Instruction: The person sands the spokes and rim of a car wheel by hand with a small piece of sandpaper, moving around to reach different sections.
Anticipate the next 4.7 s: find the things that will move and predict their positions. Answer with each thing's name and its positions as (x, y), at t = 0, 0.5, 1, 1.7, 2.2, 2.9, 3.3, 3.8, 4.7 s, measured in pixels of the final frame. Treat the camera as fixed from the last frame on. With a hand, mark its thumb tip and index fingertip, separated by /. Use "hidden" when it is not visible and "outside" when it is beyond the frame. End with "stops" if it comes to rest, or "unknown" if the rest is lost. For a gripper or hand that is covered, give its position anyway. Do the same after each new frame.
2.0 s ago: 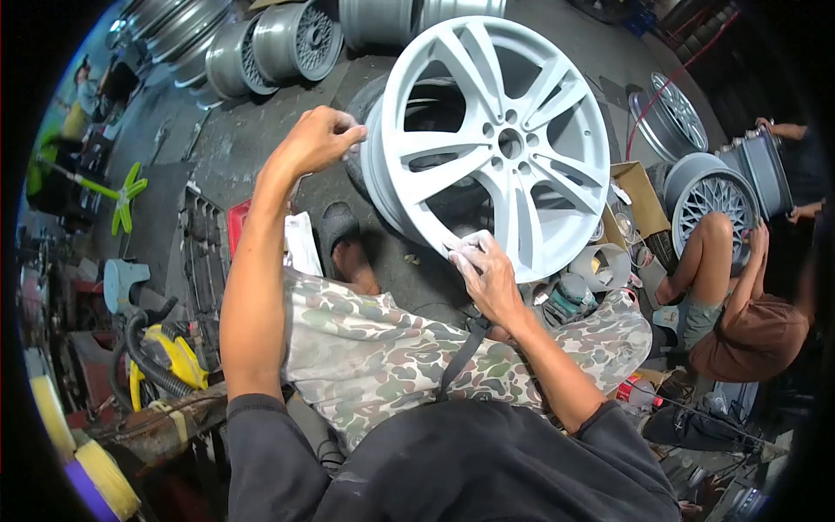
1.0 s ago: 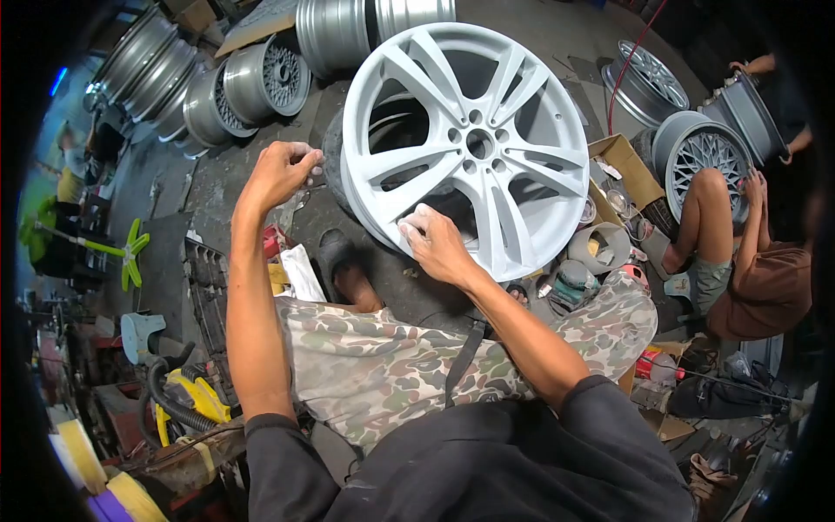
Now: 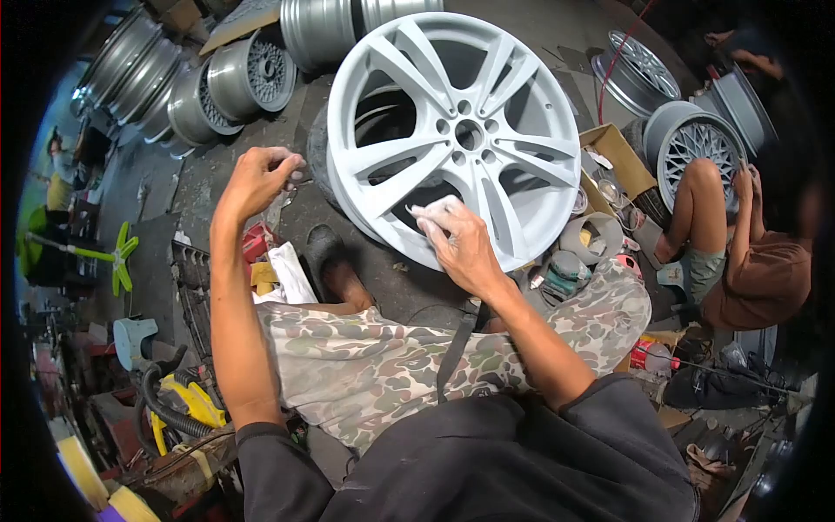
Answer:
small piece of sandpaper: (433, 211) (408, 222) (406, 224) (425, 227) (403, 217) (428, 231) (426, 194) (455, 170) (424, 170)
left hand: (297, 158)/(298, 167) (305, 157)/(303, 168) (306, 151)/(303, 163) (305, 151)/(303, 159) (316, 148)/(315, 155) (302, 152)/(301, 158) (307, 144)/(303, 150) (307, 148)/(298, 150) (313, 144)/(306, 148)
right hand: (425, 224)/(415, 212) (408, 231)/(399, 223) (407, 227)/(400, 221) (417, 240)/(413, 235) (403, 229)/(397, 222) (427, 238)/(422, 234) (428, 194)/(423, 187) (455, 177)/(463, 165) (427, 181)/(426, 166)

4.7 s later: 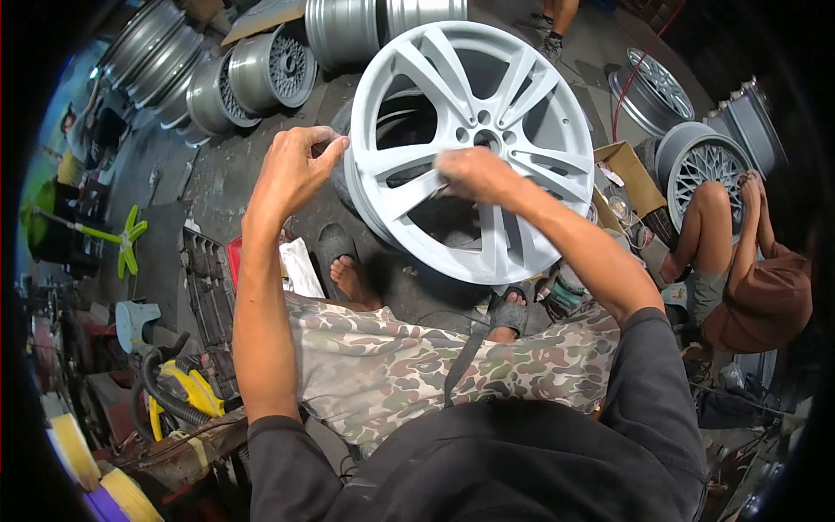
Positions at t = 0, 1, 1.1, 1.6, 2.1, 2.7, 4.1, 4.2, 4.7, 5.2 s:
small piece of sandpaper: (444, 176) (467, 175) (480, 187) (475, 190) (563, 180) (564, 177) (456, 209) (444, 241) (460, 207) (468, 229)
left hand: (340, 142)/(331, 145) (413, 188)/(406, 150) (419, 202)/(413, 145) (421, 200)/(417, 147) (389, 158)/(367, 153) (375, 172)/(375, 204) (359, 96)/(347, 118) (367, 97)/(355, 115) (417, 140)/(399, 138) (422, 150)/(398, 148)
right hand: (445, 187)/(446, 173) (459, 183)/(471, 171) (473, 193)/(491, 182) (469, 194)/(485, 185) (559, 175)/(567, 176) (563, 172)/(564, 173) (459, 217)/(456, 210) (451, 260)/(445, 252) (460, 223)/(457, 216) (467, 245)/(462, 232)

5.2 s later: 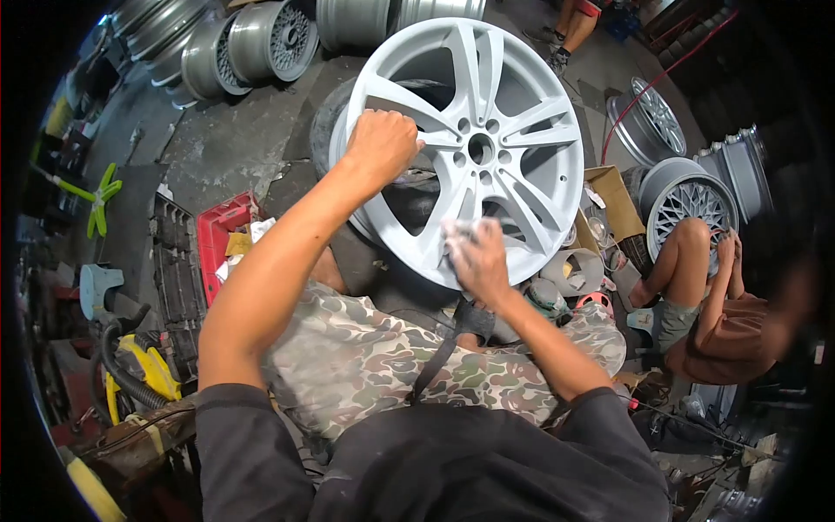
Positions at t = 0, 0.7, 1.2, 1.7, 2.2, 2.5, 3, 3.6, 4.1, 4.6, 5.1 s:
small piece of sandpaper: (455, 231) (468, 250) (468, 227) (467, 235) (460, 249) (462, 242) (469, 243) (465, 265) (452, 257) (459, 270) (453, 260)
left hand: (422, 143)/(397, 138) (416, 149)/(392, 139) (419, 145)/(407, 125) (416, 132)/(404, 115) (396, 125)/(385, 114) (387, 122)/(380, 112) (394, 116)/(386, 102) (385, 113)/(374, 103) (398, 120)/(387, 109) (382, 122)/(372, 114) (393, 125)/(380, 117)
right hand: (452, 247)/(449, 233) (471, 261)/(462, 246) (464, 237)/(467, 231) (464, 247)/(468, 240) (457, 259)/(465, 256) (457, 253)/(469, 252) (474, 257)/(467, 245) (463, 283)/(462, 269) (459, 266)/(461, 264) (465, 280)/(466, 279) (457, 267)/(460, 270)

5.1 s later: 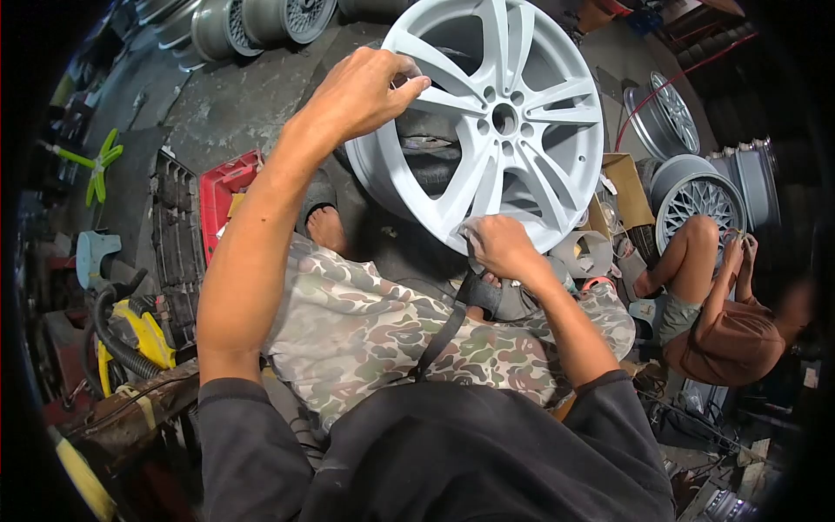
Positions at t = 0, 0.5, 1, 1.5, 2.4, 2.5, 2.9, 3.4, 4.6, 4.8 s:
small piece of sandpaper: (470, 228) (469, 230) (496, 236) (469, 251) (461, 243) (471, 254) (448, 240) (472, 247) (457, 249) (465, 253)
left hand: (423, 81)/(408, 73) (422, 81)/(408, 75) (425, 86)/(410, 78) (444, 85)/(428, 79) (448, 90)/(429, 83) (449, 89)/(430, 81) (446, 88)/(430, 82) (429, 88)/(412, 82) (432, 80)/(410, 80) (417, 75)/(401, 69)
right hand: (473, 236)/(475, 239) (471, 233)/(475, 233) (492, 248)/(486, 237) (476, 272)/(467, 243) (461, 269)/(457, 248) (472, 274)/(467, 250) (455, 263)/(446, 237) (473, 255)/(462, 242) (472, 268)/(451, 249) (480, 273)/(454, 257)

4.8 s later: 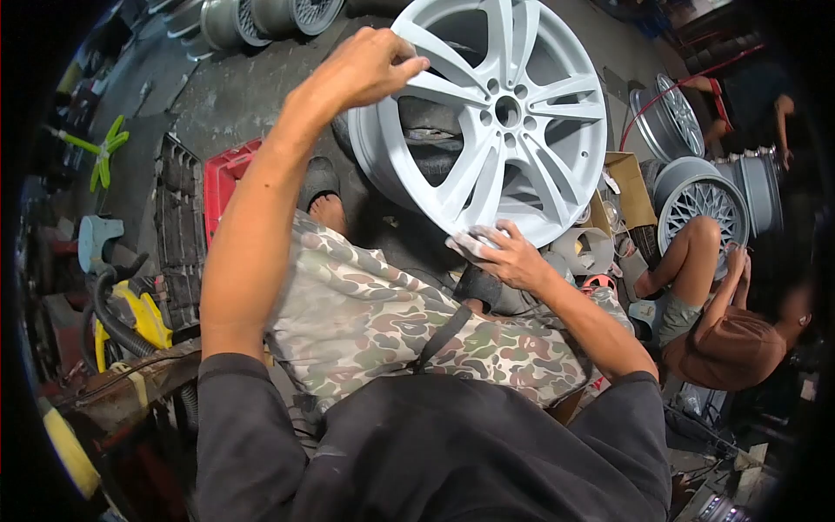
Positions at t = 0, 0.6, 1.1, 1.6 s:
small piece of sandpaper: (466, 241) (420, 194) (417, 183) (384, 94)
left hand: (423, 62)/(407, 58) (414, 59)/(394, 58) (400, 54)/(388, 51) (365, 45)/(349, 50)
right hand: (480, 262)/(455, 245) (430, 224)/(407, 202) (413, 204)/(406, 182) (377, 121)/(377, 93)

